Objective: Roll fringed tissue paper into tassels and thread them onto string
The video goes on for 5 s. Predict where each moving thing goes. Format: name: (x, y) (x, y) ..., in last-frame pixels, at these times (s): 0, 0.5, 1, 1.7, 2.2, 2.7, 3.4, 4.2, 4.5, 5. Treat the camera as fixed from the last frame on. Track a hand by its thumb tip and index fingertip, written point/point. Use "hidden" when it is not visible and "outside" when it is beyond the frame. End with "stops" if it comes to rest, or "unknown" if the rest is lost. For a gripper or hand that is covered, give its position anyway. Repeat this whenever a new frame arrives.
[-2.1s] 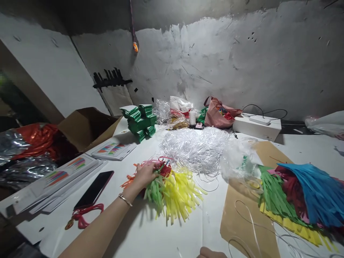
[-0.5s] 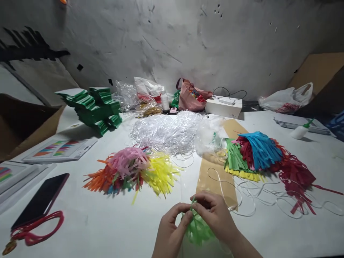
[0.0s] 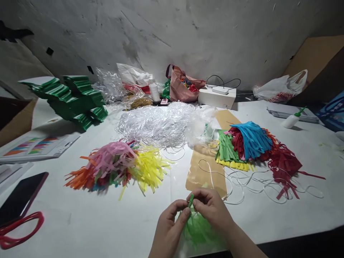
green tissue tassel: (198, 228) (190, 224) (189, 231) (191, 228) (188, 228) (188, 230) (196, 221) (238, 194) stops
yellow tissue tassel: (148, 171) (148, 171) (148, 171) (148, 171) (148, 171) (148, 171) (148, 171) (151, 173) (154, 180) (175, 198)
yellow tissue tassel: (152, 160) (152, 160) (152, 160) (152, 160) (152, 160) (152, 160) (152, 160) (155, 162) (157, 166) (167, 181)
white string: (234, 184) (234, 184) (235, 184) (234, 184) (233, 185) (233, 185) (233, 185) (219, 185) (219, 185) (217, 183)
left hand: (190, 208)/(191, 206) (183, 208)/(181, 209) (181, 211)/(184, 209) (185, 217)/(186, 217) (187, 219)/(187, 219) (188, 219)/(189, 221) (169, 199)/(170, 209) (152, 150)/(150, 147) (147, 165)/(154, 161) (161, 198)/(170, 185)
right hand: (192, 203)/(188, 205) (193, 205)/(191, 207) (193, 215)/(191, 214) (197, 208)/(199, 219) (193, 222)/(198, 232) (193, 220)/(198, 230) (210, 203)/(210, 209) (181, 189)/(180, 197) (182, 186)/(180, 195) (175, 176)/(176, 182)

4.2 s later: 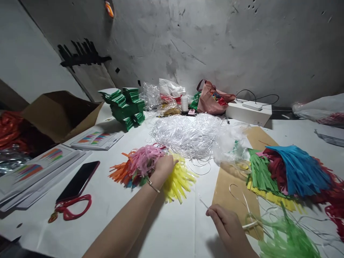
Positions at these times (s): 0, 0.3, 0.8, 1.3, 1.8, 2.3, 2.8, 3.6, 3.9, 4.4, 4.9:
yellow tissue tassel: (176, 181) (180, 189) (204, 218) (206, 226) (229, 232) (229, 256) outside outside outside outside outside
yellow tissue tassel: (181, 171) (184, 176) (198, 197) (201, 200) (186, 213) (168, 181) stops
white string: (254, 219) (254, 217) (255, 215) (257, 215) (252, 207) (260, 219) (261, 223) (260, 225) (259, 225) stops
left hand: (181, 158)/(179, 155) (177, 173)/(182, 170) (190, 215)/(202, 203) (194, 196)/(200, 188) (180, 205)/(186, 208) (193, 212)/(203, 204) (226, 245)/(232, 247) (226, 247)/(230, 250) (225, 249)/(228, 255) (217, 233)/(215, 236) (222, 237)/(221, 244)
right hand: (213, 211)/(209, 220) (213, 208)/(209, 217) (209, 195)/(208, 201) (219, 202)/(215, 210) (257, 214)/(251, 216) (232, 228)/(228, 235) (226, 234)/(222, 238) (225, 236)/(220, 237) (227, 240)/(225, 243) (231, 227)/(231, 241) (225, 228)/(224, 233)

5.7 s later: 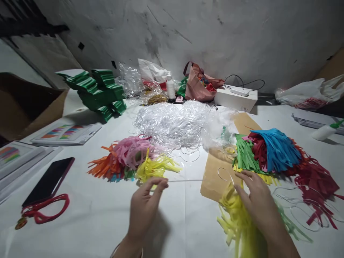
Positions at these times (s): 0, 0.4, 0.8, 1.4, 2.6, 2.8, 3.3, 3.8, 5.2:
yellow tissue tassel: (239, 219) (253, 216) stops
yellow tissue tassel: (153, 168) (153, 168) (153, 168) (153, 168) (181, 183) (180, 186) (163, 173) stops
pink tissue tassel: (131, 150) (131, 150) (138, 150) (145, 146) (208, 212) (215, 223) (206, 220) (215, 238) (220, 240)
green tissue tassel: hidden hidden (121, 170) (121, 170) (121, 170) (184, 161) (172, 154) stops
white string: (215, 179) (220, 181) (220, 181) (222, 181) (234, 183) (235, 183) (236, 185) stops
left hand: (167, 182)/(168, 184) (155, 141)/(155, 139) (145, 146)/(144, 144) (137, 141)/(138, 140) (190, 198)/(202, 181) (187, 179)/(195, 171) (200, 212)/(196, 188) (206, 214)/(203, 215) (214, 223)/(218, 224)
right hand: (231, 184)/(230, 178) (205, 189)/(201, 197) (202, 190)/(199, 196) (201, 187)/(199, 195) (207, 193)/(209, 203) (214, 200)/(213, 207) (208, 202)/(203, 204) (214, 205)/(211, 207) (217, 215)/(210, 216)

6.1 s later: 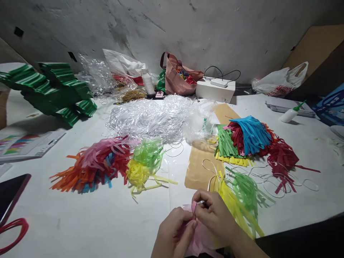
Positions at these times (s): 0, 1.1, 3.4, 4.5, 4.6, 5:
pink tissue tassel: (198, 234) (192, 235) (221, 200) stops
red tissue tassel: (118, 158) (118, 158) (105, 179) (194, 236) (195, 237) (195, 241)
white string: (211, 177) (210, 179) hidden (219, 202) (219, 202) (212, 198)
left hand: (193, 222)/(196, 227) (188, 215)/(190, 206) (67, 178)/(77, 169) (185, 217)/(188, 218) (185, 217)/(187, 220) (188, 222)/(188, 227)
right hand: (194, 209)/(193, 213) (188, 203)/(188, 211) unknown

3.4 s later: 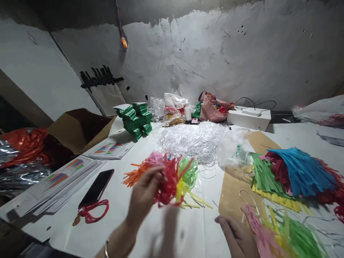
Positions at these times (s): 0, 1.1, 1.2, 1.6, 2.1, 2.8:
red tissue tassel: (168, 181) outside outside outside outside outside
white string: hidden (264, 234) (264, 235) (255, 228) (249, 215) (249, 221)
left hand: (158, 172)/(160, 169) (227, 237)/(229, 241) (227, 237)/(228, 243) (230, 243)/(229, 251) (220, 235)/(219, 240) (215, 234)/(214, 234)

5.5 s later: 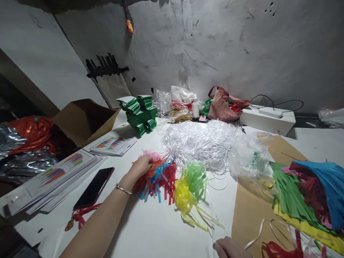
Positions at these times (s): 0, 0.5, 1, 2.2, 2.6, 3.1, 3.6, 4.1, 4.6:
blue tissue tassel: (157, 176) (166, 168) (161, 160) outside outside outside outside outside outside
white string: hidden hidden hidden outside outside (275, 257) (268, 253) (266, 249) (266, 257)
left hand: (158, 161)/(157, 158) (178, 157)/(176, 154) (150, 148)/(150, 147) outside outside outside outside outside outside

